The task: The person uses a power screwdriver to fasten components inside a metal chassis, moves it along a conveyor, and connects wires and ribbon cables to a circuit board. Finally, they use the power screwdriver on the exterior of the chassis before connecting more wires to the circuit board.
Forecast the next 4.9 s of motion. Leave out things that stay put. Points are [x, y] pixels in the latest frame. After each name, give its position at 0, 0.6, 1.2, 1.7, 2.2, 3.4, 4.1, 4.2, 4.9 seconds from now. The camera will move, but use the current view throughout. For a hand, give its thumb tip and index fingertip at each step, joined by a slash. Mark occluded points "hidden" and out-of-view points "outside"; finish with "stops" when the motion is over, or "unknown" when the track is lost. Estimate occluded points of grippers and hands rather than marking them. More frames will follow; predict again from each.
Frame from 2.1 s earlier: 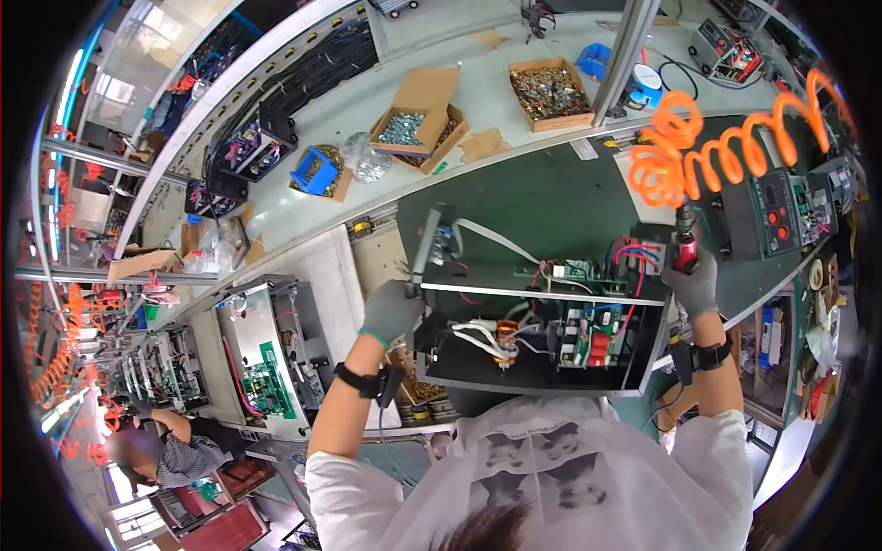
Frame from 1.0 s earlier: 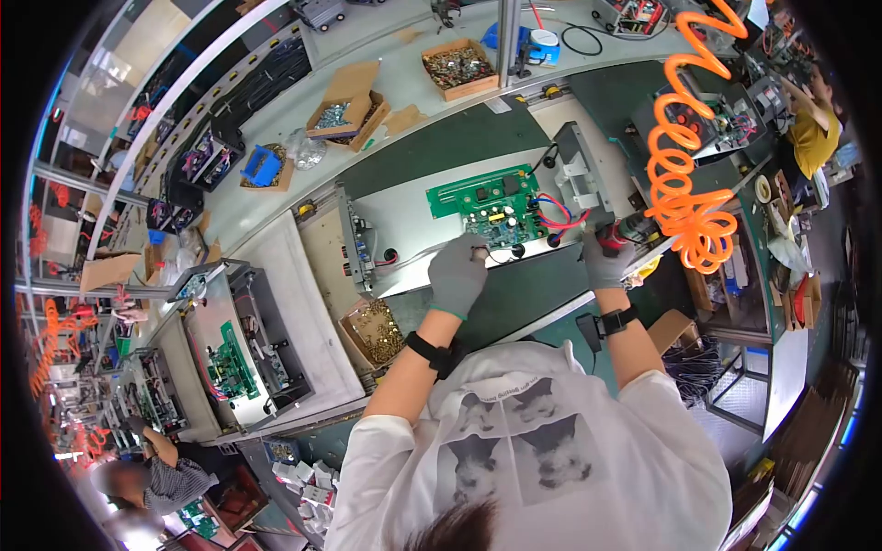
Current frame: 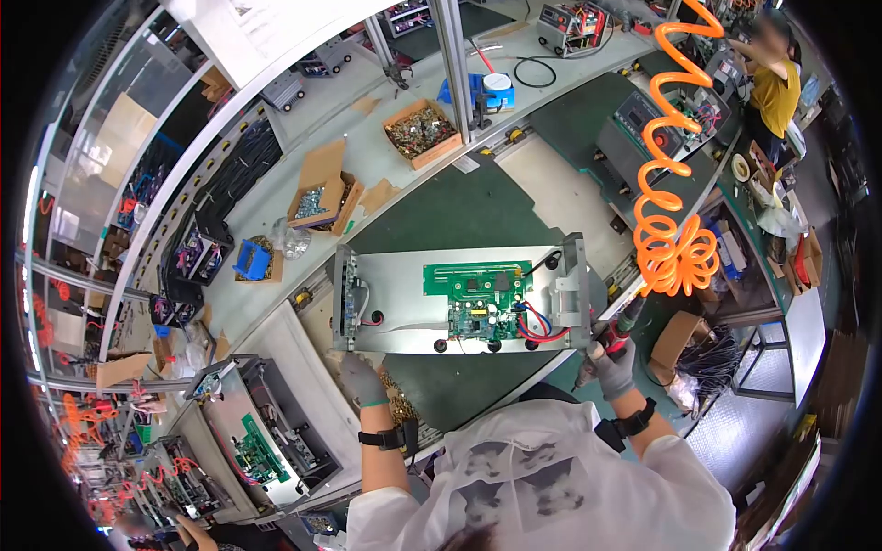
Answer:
red power screwdriver: [619, 328] [624, 318] [666, 276] [593, 326] [459, 371] [414, 396] [324, 420] [322, 418] hidden
metal chassis with green circuit board: [462, 296] [503, 252] [560, 212] [573, 190] stops
metal chassis with green circuit board: [262, 430] [262, 430] [262, 430] [262, 430] [262, 430] [269, 413] [275, 439] [273, 441] [355, 369]
dark green conveyor pallet: [455, 289] [455, 289] [548, 248] [536, 229] stops
white padded conveyor pallet: [296, 406] [296, 406] [296, 406] [296, 406] [296, 417] [291, 433] [291, 433] [291, 433] [343, 390]
orange coiled air hose: [667, 214] [684, 194] [725, 177] [618, 215] [423, 278] [353, 307] [272, 376] [270, 380] [393, 251]
left hand: [337, 351]/[352, 343] [373, 242]/[385, 247] [443, 202]/[442, 197] [395, 409]/[392, 402] [370, 452]/[364, 444] [319, 461]/[323, 465] [280, 520]/[290, 506] [284, 524]/[291, 503] [350, 489]/[354, 488]
right hand: [585, 348]/[595, 330] [589, 344]/[601, 331] [637, 275]/[648, 272] [571, 327]/[580, 318] [461, 364]/[467, 354] [430, 396]/[434, 381] [363, 421]/[360, 415] [360, 420]/[355, 414] [434, 339]/[437, 338]

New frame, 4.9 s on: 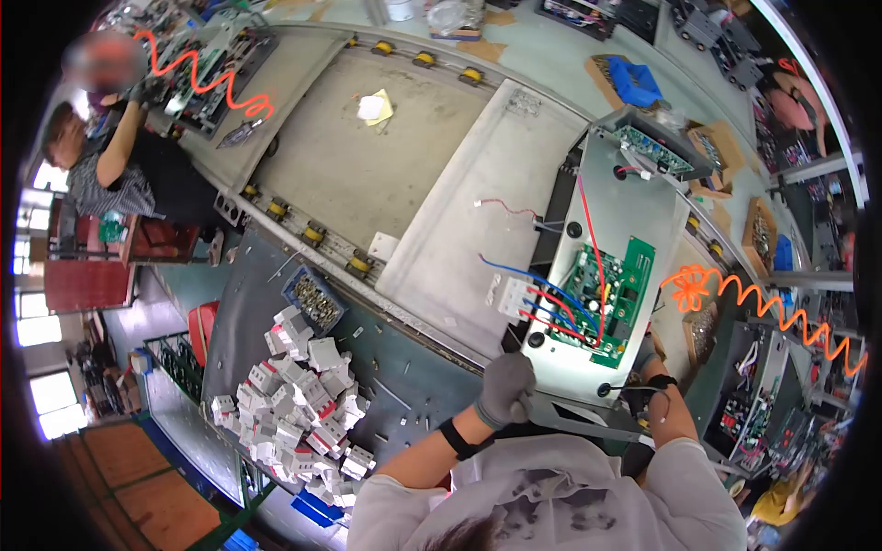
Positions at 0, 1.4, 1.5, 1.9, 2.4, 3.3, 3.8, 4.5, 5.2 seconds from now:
red power screwdriver: hidden [670, 463] [660, 461] [725, 476] hidden hidden hidden hidden hidden
metal chassis with green circuit board: [606, 275] [679, 313] stops
white padded conveyor pallet: [524, 241] [584, 278] stops
gray ribbon cable: hidden hidden hidden hidden [717, 232] [707, 235] [720, 246] [738, 213] [746, 215]
orange coiled air hose: [744, 299] [730, 485] [718, 490] [774, 487] stops
left hand: [540, 395]/[525, 389] [700, 424]/[691, 419] [724, 407]/[719, 407] [686, 380]/[687, 371] [671, 374]/[668, 374] [672, 374]/[676, 372] [702, 246]/[717, 234] [723, 187]/[722, 179] [730, 200]/[727, 186]
right hand: [626, 325]/[621, 324] [654, 460]/[660, 459] [650, 456]/[654, 457] [732, 390]/[730, 385] [712, 237]/[710, 238] [708, 240]/[710, 240] [705, 276]/[702, 256] [701, 228]/[694, 235] [707, 231]/[701, 234]

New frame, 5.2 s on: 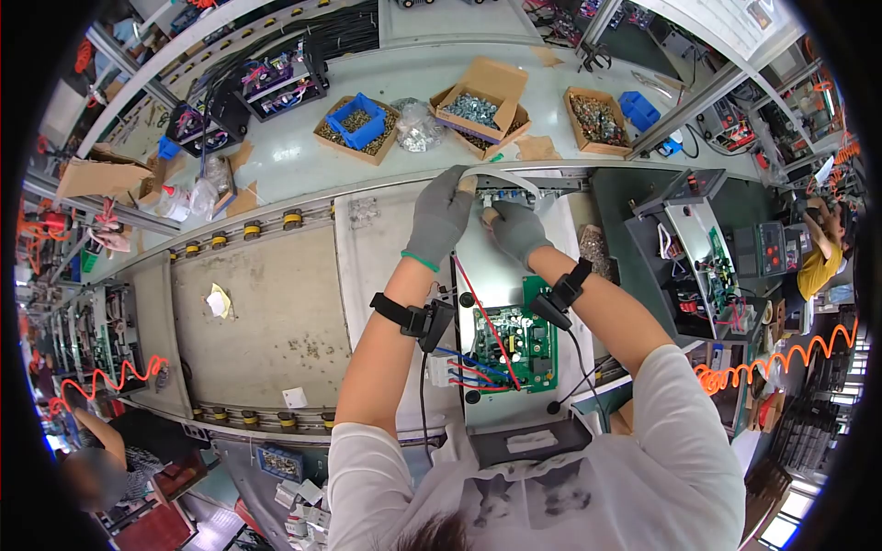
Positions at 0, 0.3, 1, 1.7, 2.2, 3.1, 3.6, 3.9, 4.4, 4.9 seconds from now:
gray ribbon cable: [504, 175] [504, 179] [503, 181] [503, 182] [502, 184] [522, 268] [558, 280] [554, 287] [556, 239] [546, 243]
left hand: [469, 185]/[462, 168] [467, 186]/[463, 165] [468, 184]/[465, 168] [466, 187]/[465, 169] [469, 186]/[469, 170] [488, 326]/[489, 307] [530, 370]/[512, 356] [530, 379]/[508, 362] [477, 347]/[470, 341] [468, 347]/[465, 345]
right hand: [490, 213]/[492, 215] [474, 233]/[476, 225] [487, 218]/[485, 219] [484, 203]/[477, 214] [485, 205]/[476, 209] [527, 298]/[507, 286] [548, 341]/[535, 315] [538, 368]/[532, 358] [513, 313]/[509, 307] [511, 315]/[510, 305]

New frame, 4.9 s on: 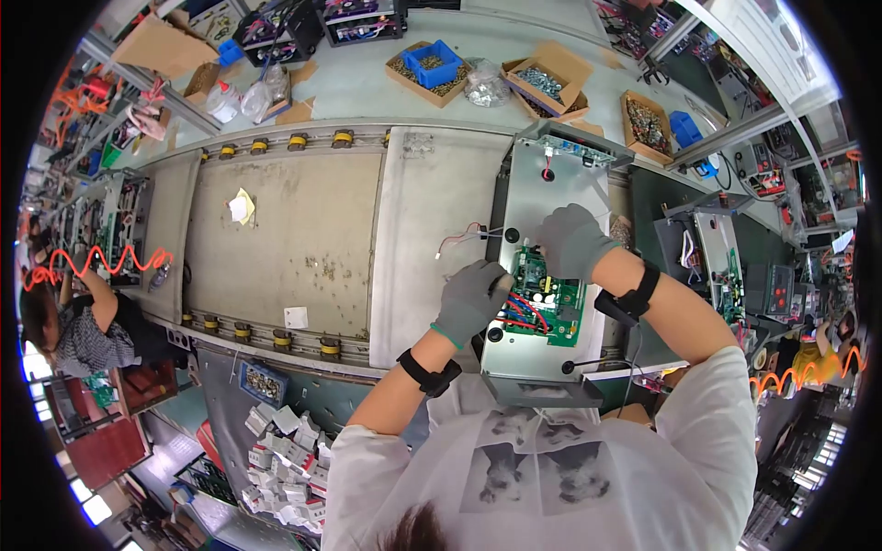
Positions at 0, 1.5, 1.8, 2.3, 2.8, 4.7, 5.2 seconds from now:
left hand: [507, 278]/[503, 277] [463, 339]/[453, 335] [488, 314]/[493, 296] [479, 307]/[482, 301] [482, 311]/[482, 300] [475, 294]/[489, 287] [467, 302]/[480, 280]
right hand: [553, 257]/[553, 249] [527, 235]/[517, 231] [525, 238]/[518, 235] [522, 236]/[515, 232] [521, 235]/[514, 231] [520, 238]/[514, 234] [534, 221]/[530, 218]

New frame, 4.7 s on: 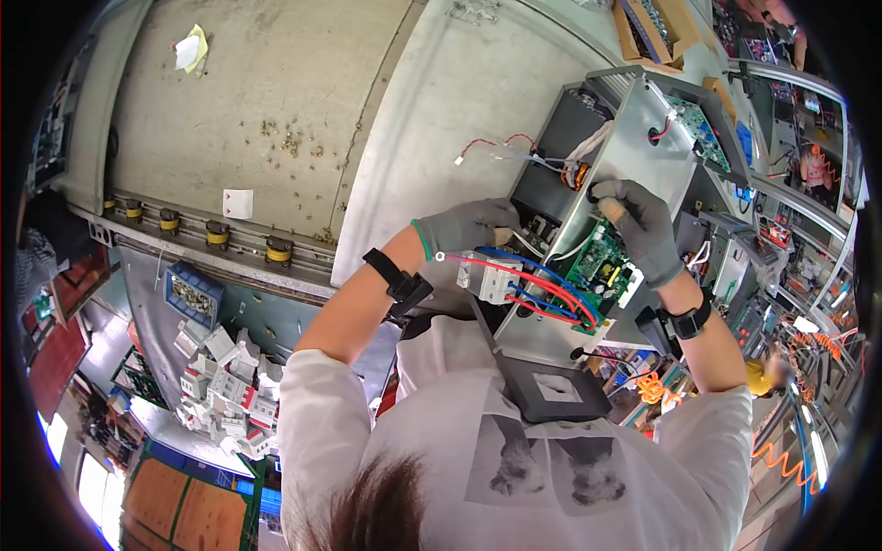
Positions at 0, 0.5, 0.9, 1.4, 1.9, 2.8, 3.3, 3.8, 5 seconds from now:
white wire with connector: [566, 252] [575, 245] [575, 249] [577, 246] [628, 225] [646, 235] [631, 236] stops
left hand: [505, 237]/[524, 234] [488, 241]/[511, 216] [506, 235]/[521, 231] [524, 231]/[526, 224] [524, 226]/[531, 227] [632, 240]/[639, 211] [625, 233]/[656, 195] [615, 238]/[641, 203] [614, 241]/[641, 212]
right hand: [605, 203]/[596, 193] [629, 192]/[622, 182] [622, 201]/[613, 189] [645, 205]/[639, 198] [648, 214]/[643, 202] [668, 243]/[657, 231] [645, 243]/[646, 235] [639, 241]/[636, 237] [635, 243]/[633, 233]

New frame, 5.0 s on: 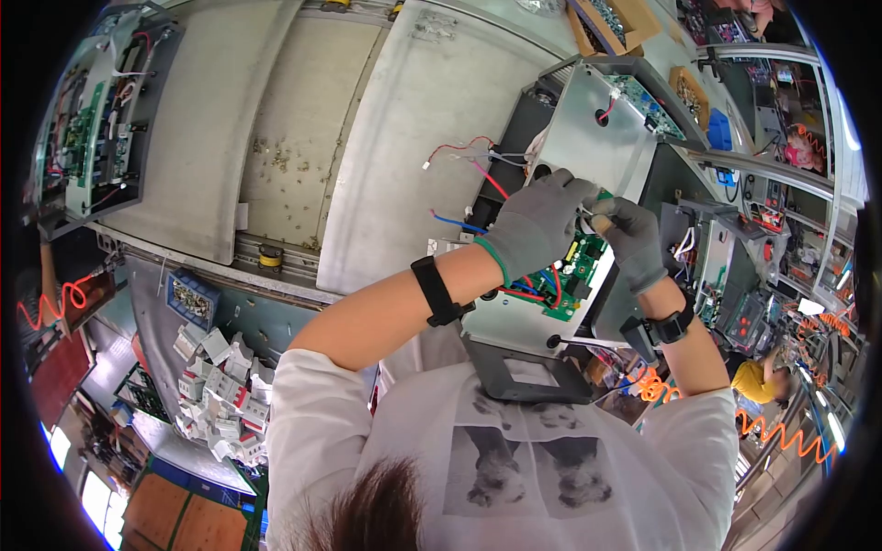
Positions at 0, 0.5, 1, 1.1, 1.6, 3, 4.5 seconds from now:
left hand: [565, 215]/[589, 185] [565, 213]/[583, 192] [566, 213]/[586, 194] [566, 212]/[586, 193] [563, 219]/[585, 200] [575, 204]/[590, 201] [586, 213]/[582, 204]
right hand: [595, 221]/[591, 211] [593, 221]/[588, 212] [590, 219]/[592, 216] [590, 218]/[591, 218] [595, 218]/[591, 206] [600, 250]/[611, 215] [588, 237]/[591, 218]

